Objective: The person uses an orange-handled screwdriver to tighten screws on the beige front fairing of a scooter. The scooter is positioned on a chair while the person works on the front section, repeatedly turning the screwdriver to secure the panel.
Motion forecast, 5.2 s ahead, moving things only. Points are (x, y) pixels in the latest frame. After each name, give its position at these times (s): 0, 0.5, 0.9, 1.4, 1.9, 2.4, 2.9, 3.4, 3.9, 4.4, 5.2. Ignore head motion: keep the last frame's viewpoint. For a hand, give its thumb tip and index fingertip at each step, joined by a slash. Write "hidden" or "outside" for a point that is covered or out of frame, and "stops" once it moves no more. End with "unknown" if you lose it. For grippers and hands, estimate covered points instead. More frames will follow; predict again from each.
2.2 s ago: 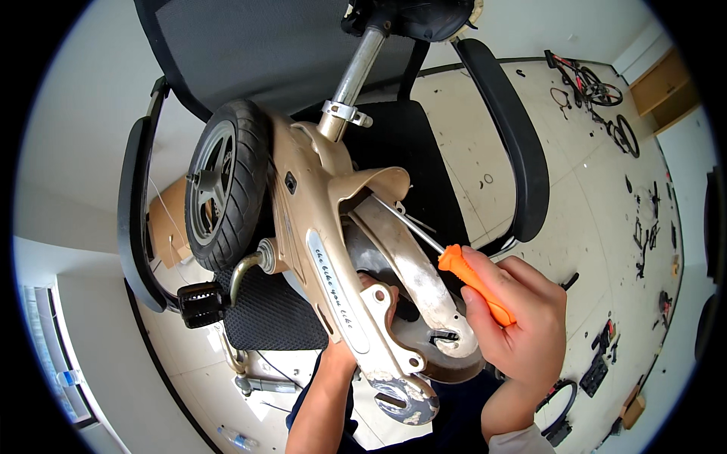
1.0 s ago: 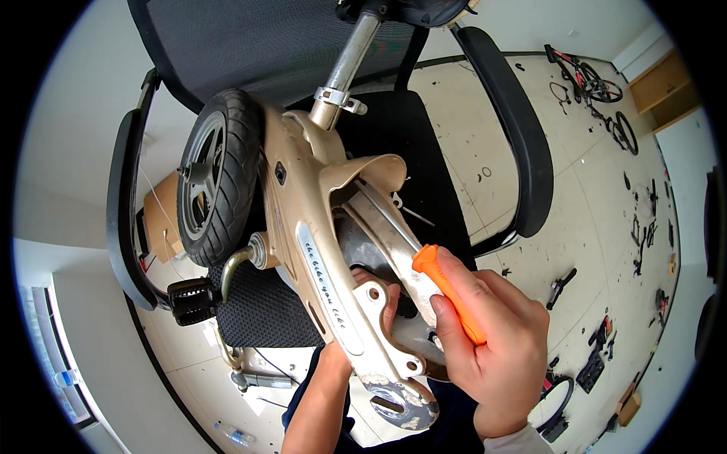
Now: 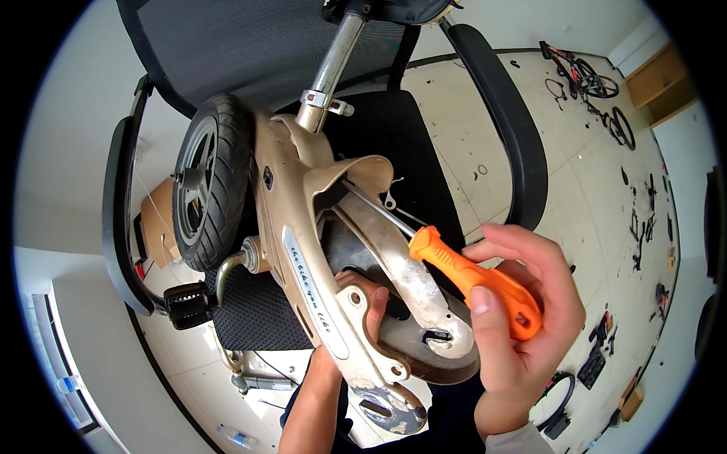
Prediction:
orange-handled screwdriver: (437, 252) (417, 263) (417, 263) (414, 264) (418, 262) (424, 255) (422, 257) (421, 257) (417, 269) (423, 263) (433, 293)
left hand: (376, 291)/(375, 296) (377, 291)/(376, 295) (377, 291)/(375, 293) (381, 294)/(380, 296) (379, 292)/(377, 296) (379, 291)/(376, 295) (379, 292)/(376, 296) (378, 293)/(376, 299) (378, 292)/(378, 297) (382, 290)/(380, 293) (401, 302)/(397, 293)
right hand: (462, 296)/(484, 239) (465, 307)/(492, 260) (443, 338)/(459, 320) (429, 349)/(473, 291) (437, 322)/(457, 279) (449, 302)/(449, 277) (451, 298)/(449, 271) (449, 289)/(449, 258) (534, 279)/(507, 210) (472, 329)/(525, 300) (445, 334)/(527, 264)

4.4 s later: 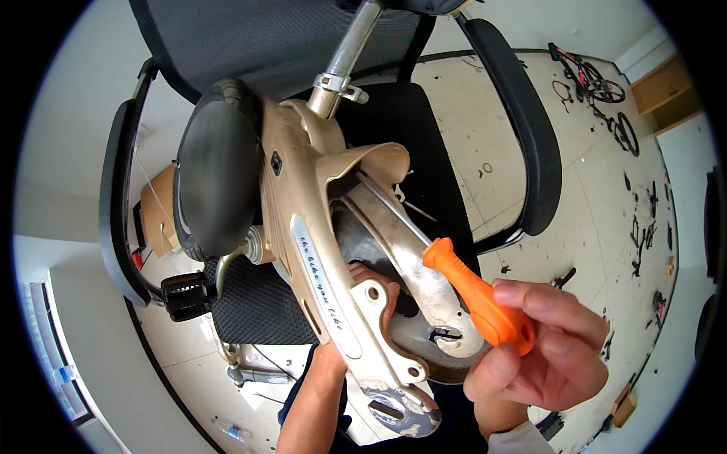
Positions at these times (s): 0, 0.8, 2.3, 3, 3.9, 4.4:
orange-handled screwdriver: (448, 262) (457, 293) (473, 250) (462, 245) stops
left hand: (392, 288)/(390, 290) (412, 301)/(407, 292) (395, 296)/(392, 301) stops
right hand: (492, 332)/(550, 305) (467, 337)/(556, 268) (523, 319)/(562, 256) (518, 322)/(564, 264) (503, 322)/(539, 272) (519, 328)/(537, 272)

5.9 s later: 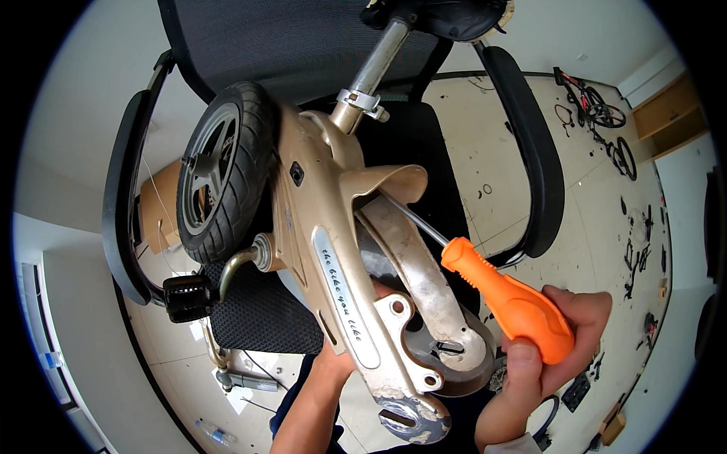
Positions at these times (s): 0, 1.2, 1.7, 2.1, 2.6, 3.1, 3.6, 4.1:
orange-handled screwdriver: (469, 264) (462, 273) (485, 257) (485, 257) (373, 315) (349, 332) (346, 325) (349, 321)
left hand: (399, 303)/(397, 306) (401, 304)/(397, 306) (414, 322)/(406, 295) (413, 316)/(406, 286) (311, 270)/(339, 263) (308, 260)/(318, 260) (316, 257)/(334, 257) (317, 255)/(336, 258)
right hand: (503, 343)/(541, 299) (470, 310)/(508, 273) (516, 283)/(523, 267) (509, 286)/(521, 268) (413, 357)/(437, 315) (365, 367)/(360, 336) (360, 362)/(358, 330) (365, 359)/(362, 326)

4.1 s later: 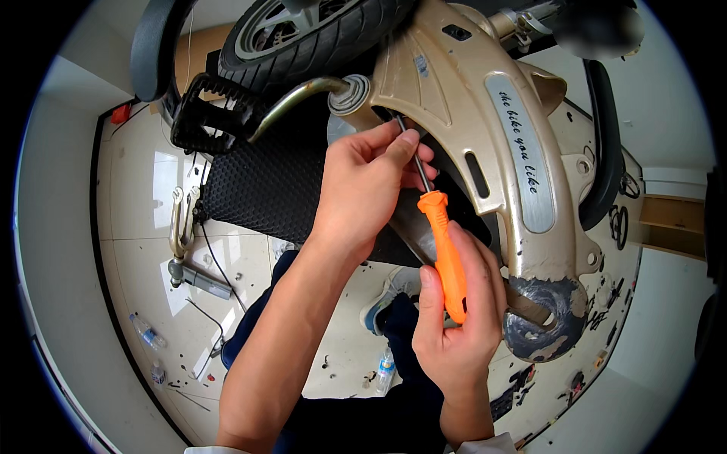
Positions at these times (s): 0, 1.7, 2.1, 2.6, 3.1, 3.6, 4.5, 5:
orange-handled screwdriver: (436, 215) (387, 208) (396, 217) (400, 213) (407, 214) (404, 213) (414, 213) (404, 214)
left hand: (414, 131)/(431, 145) (392, 117)/(410, 130) (407, 137)/(396, 153) (395, 119)/(419, 140) (412, 135)/(415, 145) (407, 130)/(407, 142) (413, 143)/(419, 153) (411, 135)/(408, 149)
right hand: (432, 270)/(455, 223) (396, 258)/(373, 269) (374, 255)/(369, 246) (428, 265)/(354, 263) (430, 268)/(387, 256) (444, 279)/(376, 251) (441, 250)/(386, 249) (432, 257)/(381, 277)

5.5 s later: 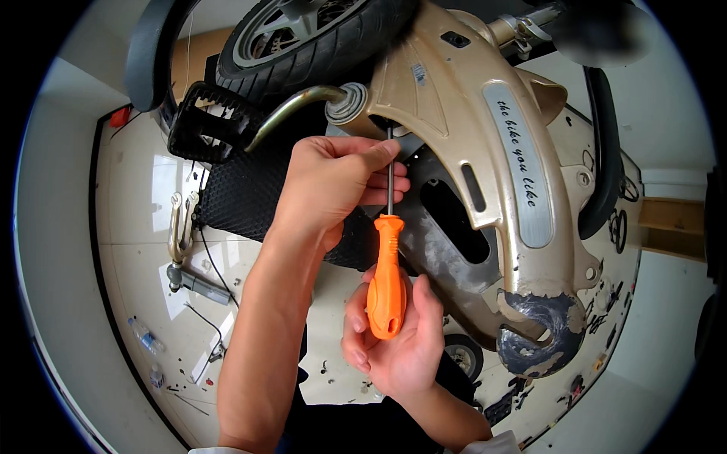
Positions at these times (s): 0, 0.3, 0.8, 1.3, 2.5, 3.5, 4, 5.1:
orange-handled screwdriver: (389, 235) (396, 239) (398, 237) (392, 234) (404, 244) (401, 238) (406, 236) (418, 233)
left hand: (396, 143)/(399, 152) (403, 142)/(405, 155) (401, 151)/(409, 163) (406, 138)/(418, 150) (414, 146)/(432, 157) (401, 139)/(409, 137) (402, 134)/(419, 149) (390, 138)/(409, 130)
right hand: (421, 275)/(363, 276) (410, 288)/(376, 296) (395, 279)/(370, 271) (415, 264)/(398, 290) (384, 298)/(404, 252) (391, 293)/(402, 251) (412, 288)/(406, 244) (450, 276)/(401, 235)

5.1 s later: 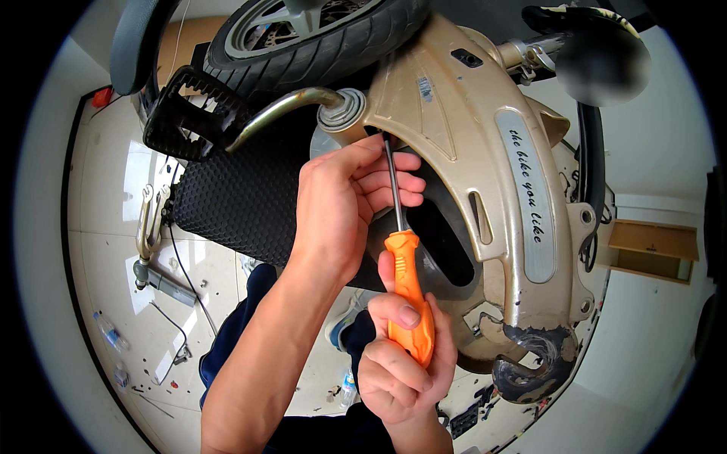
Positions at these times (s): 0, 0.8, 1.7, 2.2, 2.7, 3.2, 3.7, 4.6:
orange-handled screwdriver: (403, 251) (373, 252) (392, 251) (399, 261) (410, 263) (411, 256) (411, 257) (396, 253)
left hand: (382, 150)/(401, 144) (389, 154)/(397, 159) (389, 136)/(413, 155) (383, 153)/(400, 158) (371, 145)/(395, 146) (370, 142)/(393, 145) (370, 140)/(394, 146) (388, 150)/(409, 150)
right hand: (433, 296)/(386, 253) (348, 323)/(354, 280) (370, 317)/(380, 292) (378, 323)/(404, 301) (390, 326)/(420, 301) (394, 319)/(425, 291) (395, 325)/(429, 286) (390, 323)/(436, 274)

